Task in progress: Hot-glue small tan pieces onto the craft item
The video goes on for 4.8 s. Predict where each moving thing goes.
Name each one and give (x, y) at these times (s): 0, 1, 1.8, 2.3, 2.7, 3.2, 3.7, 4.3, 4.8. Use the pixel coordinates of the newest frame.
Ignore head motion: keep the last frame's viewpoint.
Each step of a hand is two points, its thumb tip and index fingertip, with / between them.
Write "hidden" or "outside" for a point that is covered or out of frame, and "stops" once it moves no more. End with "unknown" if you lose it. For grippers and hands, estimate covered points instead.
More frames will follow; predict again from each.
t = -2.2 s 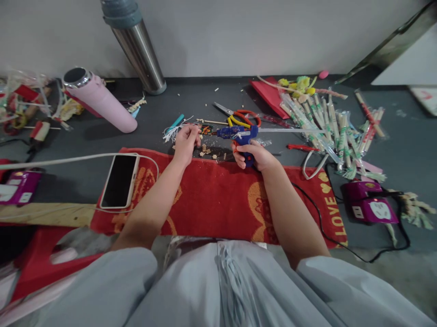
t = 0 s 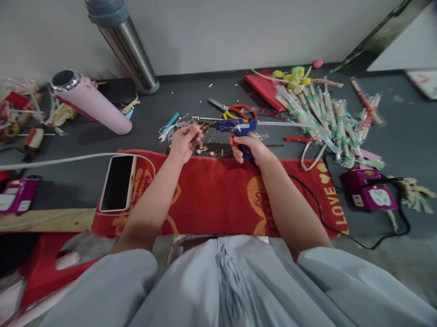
left hand: (199, 124)/(199, 129) (202, 126)/(200, 130) stops

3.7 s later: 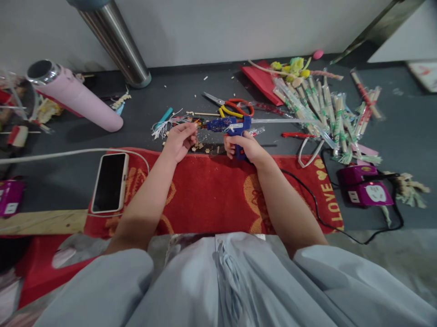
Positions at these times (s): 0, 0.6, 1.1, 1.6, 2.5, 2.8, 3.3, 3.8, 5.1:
blue hot glue gun: (234, 126) (234, 126) (234, 127) (234, 127) (250, 115) (248, 122) (245, 132) (248, 133) (251, 137)
tiny wooden craft item: (197, 126) (197, 126) (197, 126) (197, 126) (191, 121) (183, 117) (164, 111) (176, 115) (188, 116)
left hand: (198, 123)/(194, 129) (200, 126)/(194, 131) (199, 124)/(194, 129) (198, 124)/(193, 130) (192, 119)/(188, 126) (183, 113)/(180, 119) (162, 107)/(163, 112) (178, 112)/(175, 118) (187, 118)/(188, 122)
right hand: (225, 140)/(233, 147) (225, 139)/(233, 146) (224, 140)/(233, 146) (224, 140)/(233, 146) (236, 124)/(236, 122) (249, 130)/(251, 119) (258, 138)/(254, 126) (262, 141)/(259, 129) (234, 79)/(233, 79)

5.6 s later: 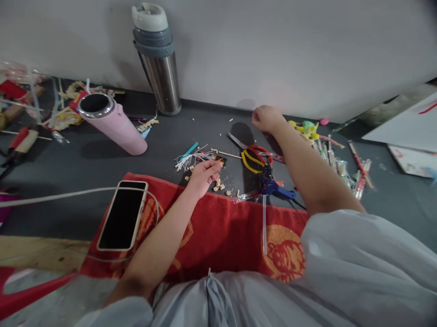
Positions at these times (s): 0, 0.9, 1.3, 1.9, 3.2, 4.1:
tiny wooden craft item: (222, 163) (233, 175) stops
small tan wooden piece: (253, 116) (239, 179) stops
left hand: (224, 165)/(220, 166) (236, 180)/(230, 174) stops
right hand: (255, 120)/(254, 119) (241, 182)/(237, 179) (239, 182)/(240, 178) (236, 181)/(240, 177) (239, 178)/(236, 174) (239, 182)/(238, 177)

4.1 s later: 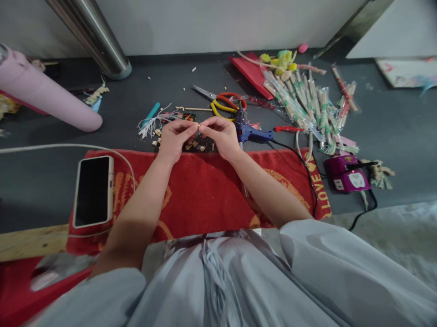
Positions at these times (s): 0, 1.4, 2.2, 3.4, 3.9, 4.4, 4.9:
right hand: (198, 128)/(201, 127) (198, 126)/(200, 129) (198, 126)/(200, 129) (198, 125)/(199, 129) (199, 126)/(200, 128) (197, 127)/(193, 123) (197, 128)/(194, 125)

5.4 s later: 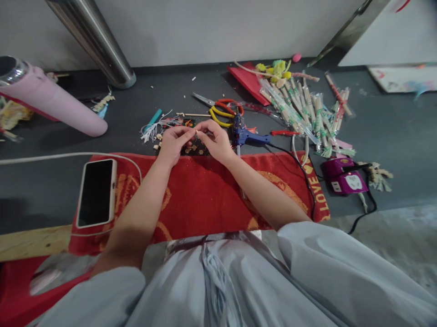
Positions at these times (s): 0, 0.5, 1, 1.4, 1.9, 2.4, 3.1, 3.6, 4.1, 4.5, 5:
left hand: (197, 130)/(194, 133) (197, 130)/(195, 133) (195, 128)/(194, 134) (194, 126)/(195, 134) (199, 134)/(196, 137) (205, 138)/(200, 141) (171, 117)/(175, 120) (191, 128)/(192, 126) unknown

